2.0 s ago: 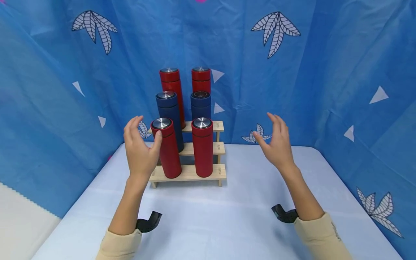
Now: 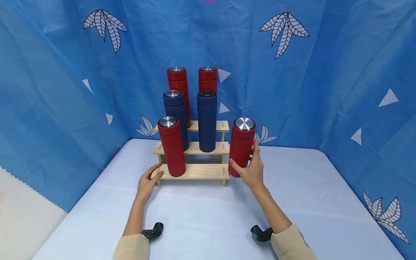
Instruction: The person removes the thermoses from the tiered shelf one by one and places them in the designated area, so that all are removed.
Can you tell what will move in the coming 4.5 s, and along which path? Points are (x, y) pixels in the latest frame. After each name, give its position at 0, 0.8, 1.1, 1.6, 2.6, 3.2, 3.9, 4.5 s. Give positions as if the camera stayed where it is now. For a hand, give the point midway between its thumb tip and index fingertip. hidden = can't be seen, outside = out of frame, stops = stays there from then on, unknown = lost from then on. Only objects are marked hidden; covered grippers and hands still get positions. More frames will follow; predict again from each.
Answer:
red thermos: (173, 147) (173, 147) (173, 147) (173, 147) (173, 147) (172, 146) (201, 158) (269, 134)
right hand: (242, 150) (249, 141) (248, 143) (252, 147) (181, 146) (174, 148) (204, 160) (271, 138)

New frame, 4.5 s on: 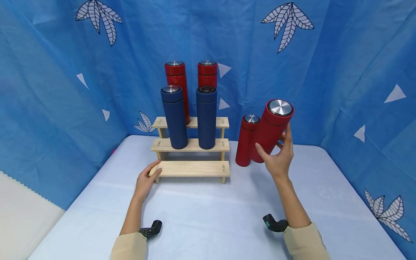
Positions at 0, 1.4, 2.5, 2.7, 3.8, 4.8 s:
red thermos: (270, 131) (275, 143) stops
blue thermos with dark lid: (207, 118) (207, 118) (207, 118) (207, 118) (207, 118) (251, 138)
right hand: (272, 135) (278, 143) (275, 140) (256, 129) (209, 121) (253, 144)

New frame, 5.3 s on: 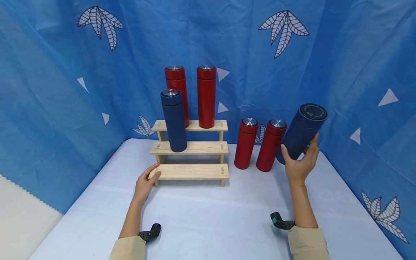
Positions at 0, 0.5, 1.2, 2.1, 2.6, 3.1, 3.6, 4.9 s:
blue thermos with dark lid: (301, 134) (298, 143) (296, 148) stops
blue thermos with silver lid: (174, 121) (174, 121) (174, 121) (174, 121) (174, 121) (174, 121) (174, 121) (182, 126)
right hand: (301, 141) (300, 148) (299, 152) (305, 145) (230, 140) (196, 125) (176, 119) (183, 126)

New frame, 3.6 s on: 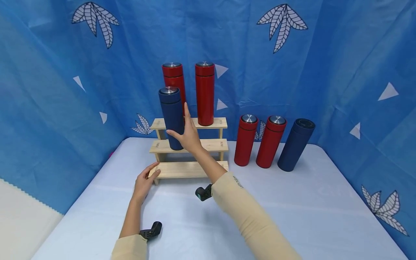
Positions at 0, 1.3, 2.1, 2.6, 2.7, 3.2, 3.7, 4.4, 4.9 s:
blue thermos with silver lid: (173, 118) (181, 124) (250, 140) (303, 152) (306, 156) (305, 161) (305, 162) (307, 156) (307, 156)
right hand: (175, 116) (182, 124) (253, 144) (305, 157) (310, 160) (310, 166) (310, 166) (293, 151) (226, 129)

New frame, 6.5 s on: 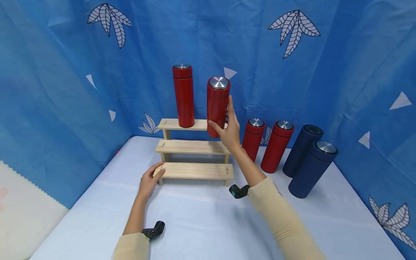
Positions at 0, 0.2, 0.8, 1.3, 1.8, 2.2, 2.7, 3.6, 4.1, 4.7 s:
glossy red thermos: (217, 107) (219, 115) (264, 145) (284, 161) (283, 165) stops
right hand: (220, 109) (222, 119) (267, 151) (288, 165) (288, 169) (287, 169) (289, 170) (230, 170) (201, 121) (190, 87)

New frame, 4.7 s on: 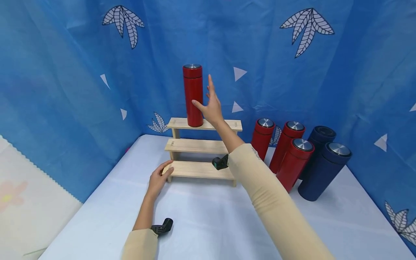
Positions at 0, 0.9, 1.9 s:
glossy red thermos: (194, 95) (195, 97) (254, 140)
right hand: (200, 87) (197, 100) (254, 148)

